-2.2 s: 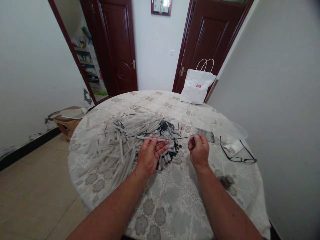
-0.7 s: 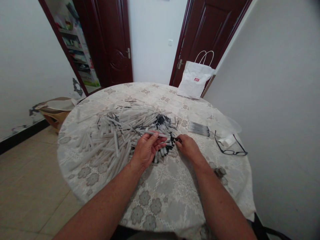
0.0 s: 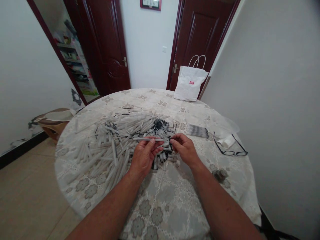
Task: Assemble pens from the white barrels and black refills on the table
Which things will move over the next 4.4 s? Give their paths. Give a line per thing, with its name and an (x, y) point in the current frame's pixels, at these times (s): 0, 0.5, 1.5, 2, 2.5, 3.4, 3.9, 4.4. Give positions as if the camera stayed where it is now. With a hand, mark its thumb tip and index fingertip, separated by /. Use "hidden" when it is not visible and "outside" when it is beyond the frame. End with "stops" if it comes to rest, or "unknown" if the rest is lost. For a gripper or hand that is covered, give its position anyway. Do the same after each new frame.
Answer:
left hand: (156, 140)/(155, 139) (157, 140)/(156, 139) (157, 141)/(156, 140) (157, 141)/(156, 140) (159, 141)/(157, 140) (161, 142)/(160, 143) stops
right hand: (171, 141)/(172, 140) (167, 145)/(168, 143) (169, 143)/(169, 140) (167, 144)/(167, 142) (168, 145)/(168, 143) (171, 143)/(171, 154) stops

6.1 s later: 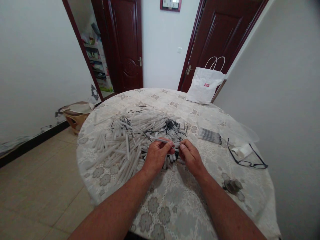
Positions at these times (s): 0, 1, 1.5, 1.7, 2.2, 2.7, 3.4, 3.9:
white pen barrel: (166, 141) (196, 130) (199, 129) (200, 128) (197, 128) (181, 135) (176, 137) (172, 138)
left hand: (173, 142)/(172, 144) (178, 153)/(179, 150) (175, 150)/(175, 151) (175, 150)/(177, 151) (177, 145)/(176, 145) (159, 131)/(158, 129) stops
right hand: (182, 145)/(180, 151) (198, 138)/(196, 138) (199, 138)/(196, 138) (199, 138)/(197, 138) (199, 138)/(196, 137) (192, 144)/(188, 142) (188, 145)/(185, 143) (178, 150)/(174, 145)

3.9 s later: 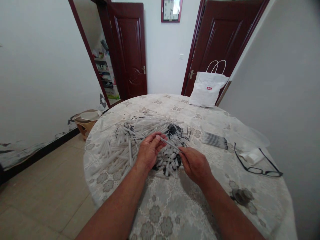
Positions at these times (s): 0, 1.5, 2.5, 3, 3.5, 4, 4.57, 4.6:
white pen barrel: (171, 144) (212, 143) (219, 151) stops
black pen refill: hidden hidden (187, 139) (196, 137) (199, 147) (194, 150) stops
white pen barrel: hidden hidden hidden hidden hidden (159, 170) (169, 165) (170, 165)
left hand: (160, 136)/(160, 134) (169, 146)/(171, 146) (170, 148)/(171, 147) (171, 150)/(172, 149) (133, 180)/(134, 179) (156, 180)/(159, 181) (169, 167)/(169, 166) (170, 166)/(170, 165)
right hand: (180, 155)/(176, 150) (212, 145)/(212, 145) (189, 143)/(190, 142) (206, 141)/(204, 141) (202, 146)/(201, 145) (198, 148)/(196, 148) (206, 146)/(203, 148) (206, 145)/(203, 148)

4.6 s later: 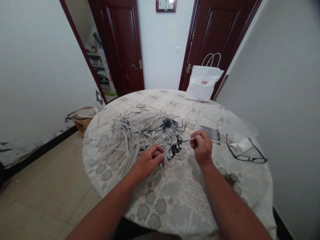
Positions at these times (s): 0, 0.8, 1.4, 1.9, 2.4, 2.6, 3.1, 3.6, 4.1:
black pen refill: (186, 140) (182, 141) (180, 145) (176, 144) hidden hidden hidden hidden hidden
white pen barrel: (163, 155) (159, 155) (159, 157) (158, 159) (156, 148) (156, 151) (152, 147) stops
left hand: (163, 156)/(163, 155) (159, 155)/(158, 153) (159, 156)/(158, 155) (159, 158)/(159, 157) (153, 148)/(158, 146) (157, 150)/(160, 151) (152, 147)/(154, 146) stops
right hand: (197, 136)/(194, 139) (196, 135)/(193, 138) (193, 137)/(191, 140) (187, 139)/(185, 142) (167, 158)/(170, 160) (167, 160)/(170, 162) (176, 147)/(176, 149) (179, 156)/(178, 155) (174, 154)/(172, 151)

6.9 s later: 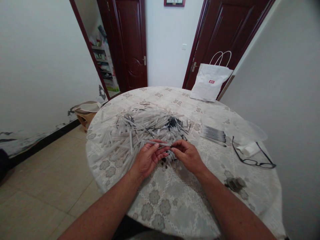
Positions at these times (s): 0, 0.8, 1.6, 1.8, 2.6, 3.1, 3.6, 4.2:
white pen barrel: (158, 143) (158, 145) (158, 146) (159, 147) (158, 146) (158, 148) (174, 136) (173, 137)
left hand: (160, 145)/(160, 143) (162, 147)/(163, 144) (163, 147)/(164, 145) (164, 148)/(165, 146) (163, 147)/(165, 145) (166, 151)/(168, 148) (165, 172)/(166, 165) (157, 135)/(158, 136)
right hand: (172, 150)/(172, 148) (173, 148)/(172, 149) (175, 150)/(175, 148) (176, 147)/(176, 157) (175, 149)/(175, 152) (171, 154)/(170, 151) (184, 143)/(181, 141) (187, 144)/(184, 142)

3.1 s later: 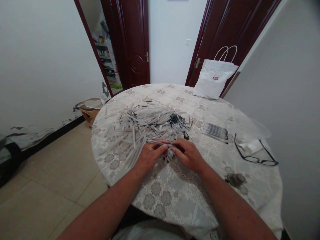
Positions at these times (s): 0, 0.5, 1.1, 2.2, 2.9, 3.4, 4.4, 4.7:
white pen barrel: (159, 143) (178, 132) (176, 132) (170, 136) (170, 138) (181, 140) (209, 135) (209, 135)
translucent pen cap: hidden hidden (159, 129) (158, 133) (160, 136) (173, 141) hidden hidden
left hand: (168, 146)/(169, 143) (167, 166)/(168, 160) (160, 130)/(160, 131) (159, 132)/(161, 133) (161, 134)/(162, 136) (170, 145)/(172, 143) (169, 146)/(172, 146) (167, 143)/(169, 143)
right hand: (173, 149)/(171, 146) (186, 139)/(183, 137) (188, 139)/(186, 138) (183, 142)/(181, 139) (181, 141)/(181, 146) (192, 143)/(190, 143) (215, 136)/(214, 136) (218, 135)/(214, 136)

